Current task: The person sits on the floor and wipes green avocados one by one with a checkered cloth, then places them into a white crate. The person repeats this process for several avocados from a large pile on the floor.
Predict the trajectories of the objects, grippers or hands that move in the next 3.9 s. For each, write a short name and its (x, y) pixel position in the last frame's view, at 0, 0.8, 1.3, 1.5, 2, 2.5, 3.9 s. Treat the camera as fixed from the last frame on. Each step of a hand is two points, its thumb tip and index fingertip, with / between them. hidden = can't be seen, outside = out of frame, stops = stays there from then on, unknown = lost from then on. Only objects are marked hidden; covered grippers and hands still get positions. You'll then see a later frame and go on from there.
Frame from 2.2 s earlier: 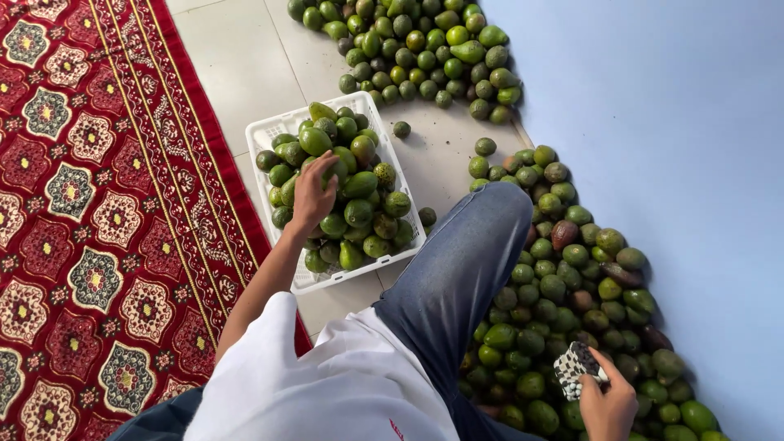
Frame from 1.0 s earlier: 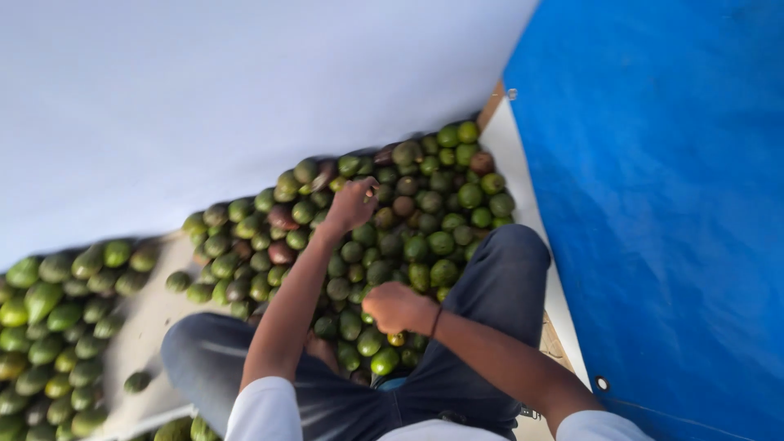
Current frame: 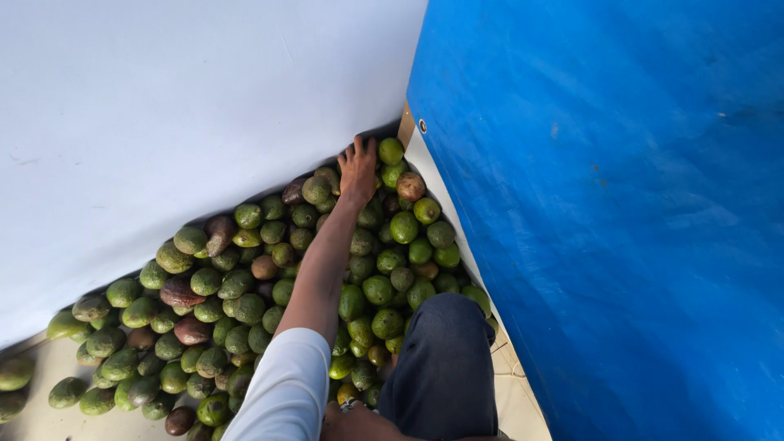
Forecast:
black-and-white checkered cloth: hidden (292, 343) (208, 364) (212, 379) (225, 360) (231, 358) (236, 367)
green avocado: (363, 147) (239, 349) (222, 379) (205, 367) (219, 370) (221, 359) (227, 357)
left hand: (369, 170)/(372, 139) (210, 352)/(240, 325) (182, 387)/(219, 358) (182, 380)/(210, 362) (182, 391)/(207, 356) (187, 382)/(217, 347) (205, 382)/(225, 333)

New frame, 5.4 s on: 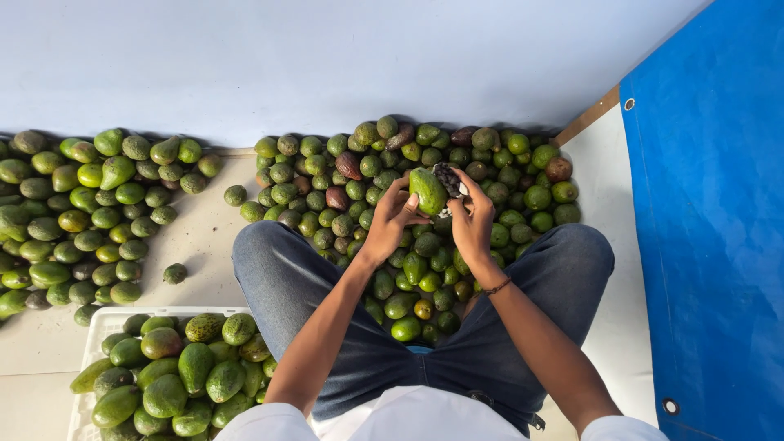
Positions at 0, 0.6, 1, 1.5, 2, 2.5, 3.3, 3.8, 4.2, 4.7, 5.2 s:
black-and-white checkered cloth: (450, 185) (442, 186) (442, 185) (449, 181) (448, 182) (439, 178) (441, 172) (456, 172) (440, 186) (452, 182) (432, 191)
green avocado: (426, 191) (423, 193) (426, 195) (439, 204) (421, 192) (418, 186) (422, 189) (430, 183) (411, 181) (434, 206) (412, 193)
left hand: (414, 191)/(418, 176) (425, 192)/(424, 181) (432, 202)/(421, 179) (435, 207)/(431, 180) (426, 198)/(408, 168) (414, 186)/(421, 191) (410, 187)/(428, 201) (426, 192)/(423, 165) (395, 180)/(400, 172) (430, 208)/(430, 177) (418, 198)/(407, 174)
right hand: (453, 200)/(451, 167) (447, 200)/(439, 171) (454, 200)/(444, 169) (461, 193)/(446, 170) (451, 201)/(446, 169) (451, 200)/(446, 171) (453, 188)/(444, 169) (459, 191)/(464, 164) (449, 204)/(444, 174) (461, 193)/(450, 165) (448, 207)/(433, 180)

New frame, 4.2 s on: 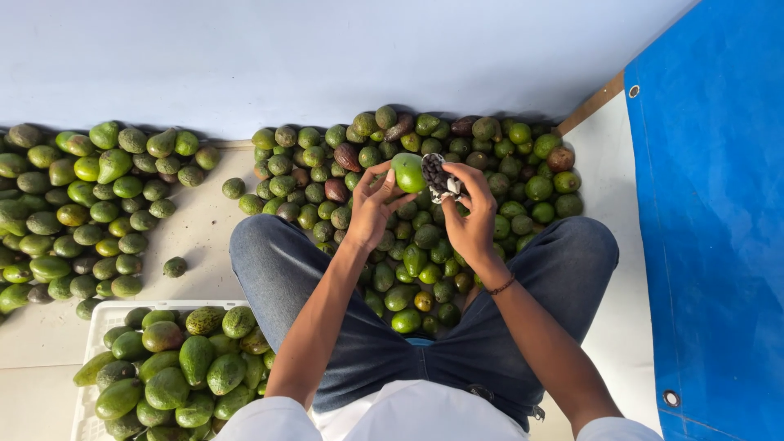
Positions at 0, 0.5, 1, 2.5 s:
black-and-white checkered cloth: (439, 178) (451, 173) (430, 182) (422, 210)
green avocado: (409, 173) (432, 197) (411, 184) (406, 177)
left hand: (393, 172)/(398, 163) (428, 200)/(428, 168) (416, 190)/(406, 165) (392, 173)/(401, 156)
right hand: (447, 195)/(442, 165) (460, 184)/(448, 156) (446, 198)/(431, 171) (432, 210)/(434, 186)

